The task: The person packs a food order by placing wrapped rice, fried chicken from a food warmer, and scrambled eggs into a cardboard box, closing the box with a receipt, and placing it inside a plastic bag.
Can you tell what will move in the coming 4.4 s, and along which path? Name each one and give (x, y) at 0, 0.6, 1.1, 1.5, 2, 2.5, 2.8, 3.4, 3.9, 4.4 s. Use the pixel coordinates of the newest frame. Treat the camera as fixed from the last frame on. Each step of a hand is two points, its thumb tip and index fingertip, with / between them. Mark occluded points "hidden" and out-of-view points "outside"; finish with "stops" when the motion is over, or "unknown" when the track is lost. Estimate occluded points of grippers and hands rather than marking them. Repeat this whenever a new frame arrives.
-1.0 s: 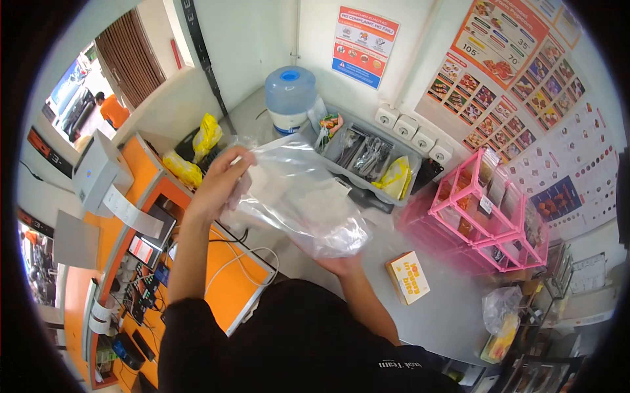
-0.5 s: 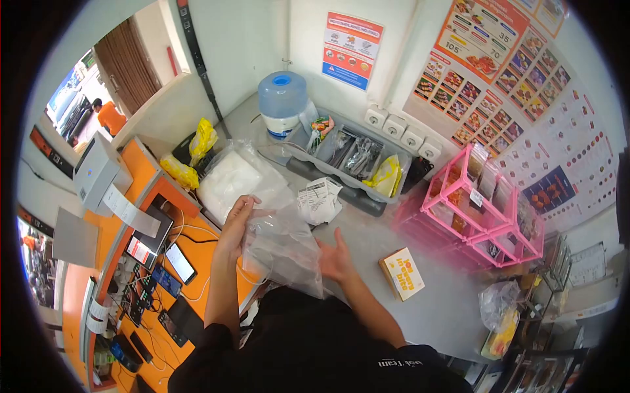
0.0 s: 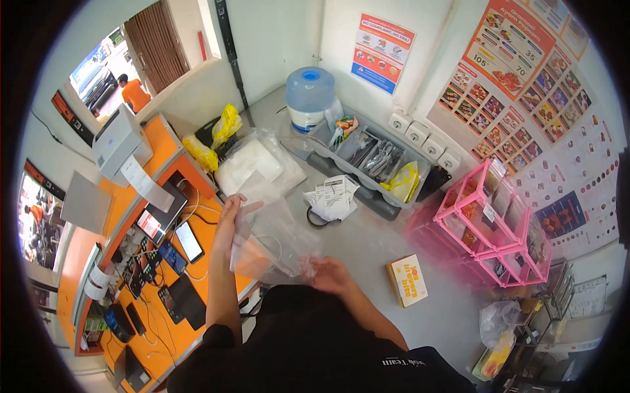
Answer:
clear plastic bag: (274, 241) (324, 266) (327, 267) (336, 276) (355, 279) (359, 281) (331, 274) (366, 261) (347, 269) (352, 267)
white and orange cardboard food box: (407, 280) (407, 280) (407, 280) (407, 280) (407, 280) (407, 280) (405, 273) (330, 263) (344, 271) (359, 259)
left hand: (234, 196)/(241, 200) (321, 272)/(318, 270) (282, 269)/(281, 271) (333, 285)/(330, 274) (314, 262)/(320, 257) (321, 263)/(324, 262) (306, 264)/(302, 251) (333, 251)/(334, 250) (341, 260)/(333, 251) (319, 259)/(318, 257)
right hand: (318, 261)/(303, 258) (308, 277)/(310, 271) (374, 244)/(381, 249) (342, 275)/(355, 249) (400, 279)/(395, 280) (401, 280)/(396, 281) (398, 286)/(419, 266) (336, 280)/(352, 256) (351, 291)/(353, 258) (358, 278)/(367, 250)

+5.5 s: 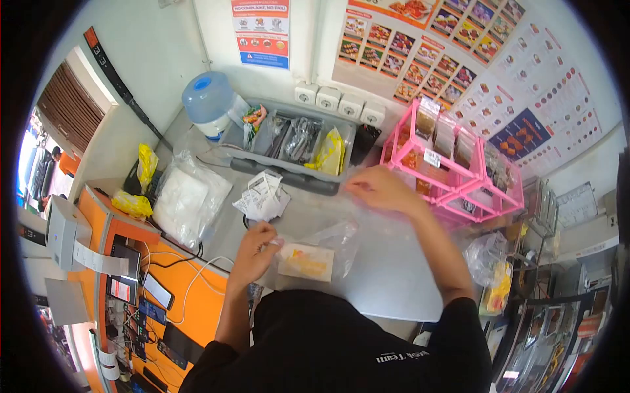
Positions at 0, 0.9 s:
left hand: (277, 240)/(275, 244) (275, 247)/(273, 217)
right hand: (350, 193)/(351, 195) (354, 132)/(353, 129)

